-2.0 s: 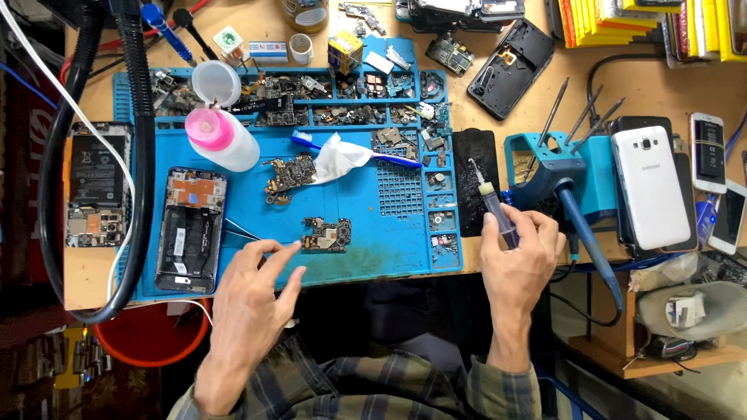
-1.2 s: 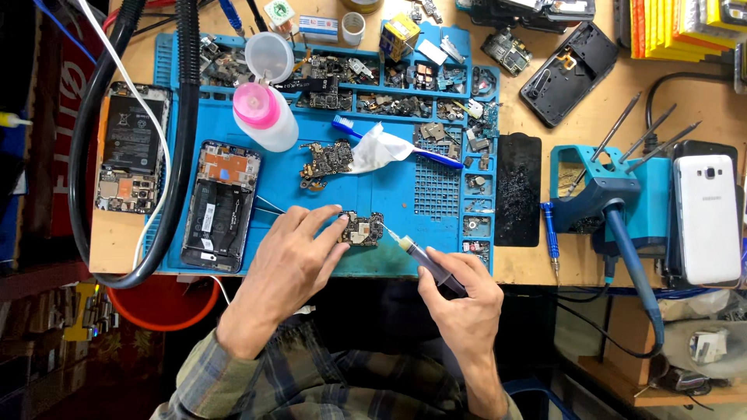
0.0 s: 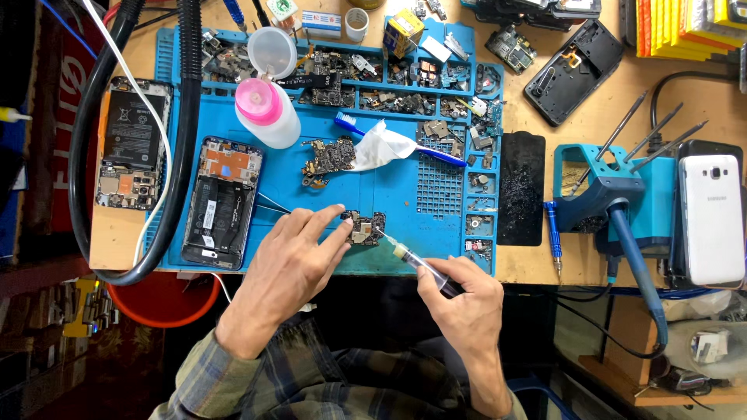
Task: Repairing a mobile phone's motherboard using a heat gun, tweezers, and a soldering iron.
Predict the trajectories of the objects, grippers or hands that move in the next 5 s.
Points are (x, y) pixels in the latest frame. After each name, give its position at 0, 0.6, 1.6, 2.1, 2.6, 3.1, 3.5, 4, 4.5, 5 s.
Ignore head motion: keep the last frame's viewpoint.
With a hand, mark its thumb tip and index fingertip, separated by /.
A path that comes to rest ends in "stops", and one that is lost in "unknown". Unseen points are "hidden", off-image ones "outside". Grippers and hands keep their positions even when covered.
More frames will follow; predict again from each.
flux syringe: (418, 264) (415, 265) (408, 260) (411, 257) (406, 261) (411, 261) (406, 262) (411, 263) (415, 265) (460, 269)
right hand: (421, 270)/(421, 265) (421, 269)/(419, 266) (423, 261)/(408, 272) (420, 273)/(423, 253) (411, 273)/(416, 252) (412, 279)/(421, 258) (407, 277)/(411, 256) (411, 277)/(411, 260) (412, 280)/(412, 264) (452, 282)/(467, 258)

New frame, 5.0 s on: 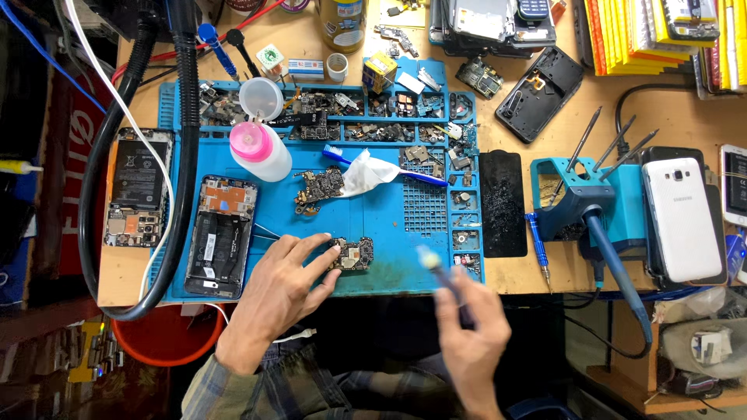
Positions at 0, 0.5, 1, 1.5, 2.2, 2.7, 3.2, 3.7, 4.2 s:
flux syringe: (444, 278) (513, 246) hidden hidden (514, 240) stops
black heat gun: hidden hidden outside outside (167, 78) (112, 341) outside outside outside
metal tweezers: (267, 233) (267, 233) (267, 233) (267, 233) (267, 233) (267, 233) (267, 233) (270, 233) (341, 268)
left hand: (335, 272)/(335, 246) (304, 290)/(305, 267) (248, 353)/(218, 388) (224, 345)/(199, 383) outside (169, 388)/(155, 367) outside/(28, 410) outside outside
right hand: (441, 292)/(453, 269) (512, 258)/(535, 247) outside outside (107, 206)/(121, 183) outside unknown

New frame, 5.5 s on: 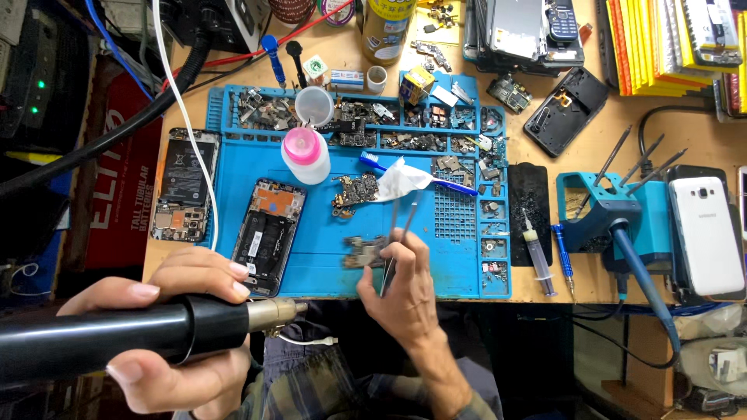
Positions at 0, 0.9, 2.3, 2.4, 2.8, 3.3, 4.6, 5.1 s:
black heat gun: (134, 334) (66, 410) (321, 218) (323, 216) (312, 206) stops
metal tweezers: (394, 245) (387, 255) (485, 287) (479, 285) (453, 272) (438, 270) (432, 265) (432, 265)
left hand: (122, 353)/(140, 288) outside/(59, 341) (338, 221)/(321, 192) (339, 220)/(322, 191) (331, 210)/(316, 185) stops
right hand: (366, 268)/(388, 252) (344, 266)/(377, 253) (463, 285)/(462, 252) (449, 287)/(455, 255) (422, 271)/(426, 254) (409, 267)/(416, 253) stops

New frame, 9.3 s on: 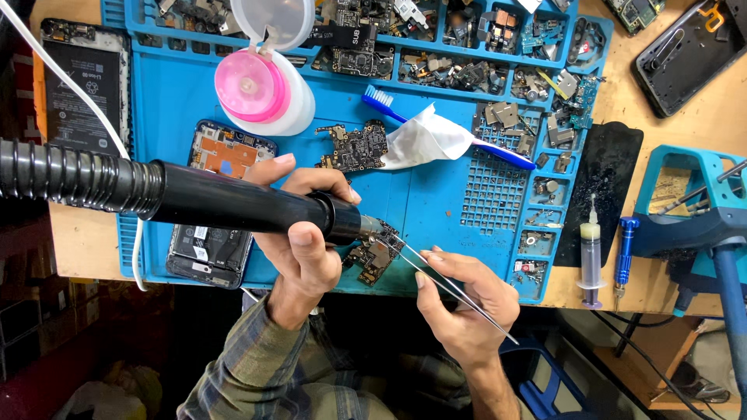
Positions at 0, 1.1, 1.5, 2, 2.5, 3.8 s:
black heat gun: (264, 208) (270, 208) (279, 215) (279, 216) (274, 215) (274, 211)

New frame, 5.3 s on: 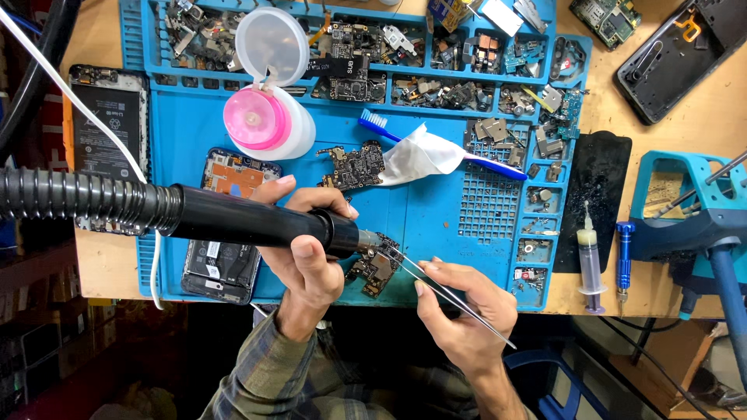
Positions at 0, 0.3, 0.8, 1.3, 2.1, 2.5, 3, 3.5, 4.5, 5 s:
black heat gun: (273, 225) (264, 226) (259, 226) stops
left hand: (306, 235)/(292, 184) (301, 236)/(284, 185) (297, 236)/(279, 186) (295, 236)/(281, 186) stops

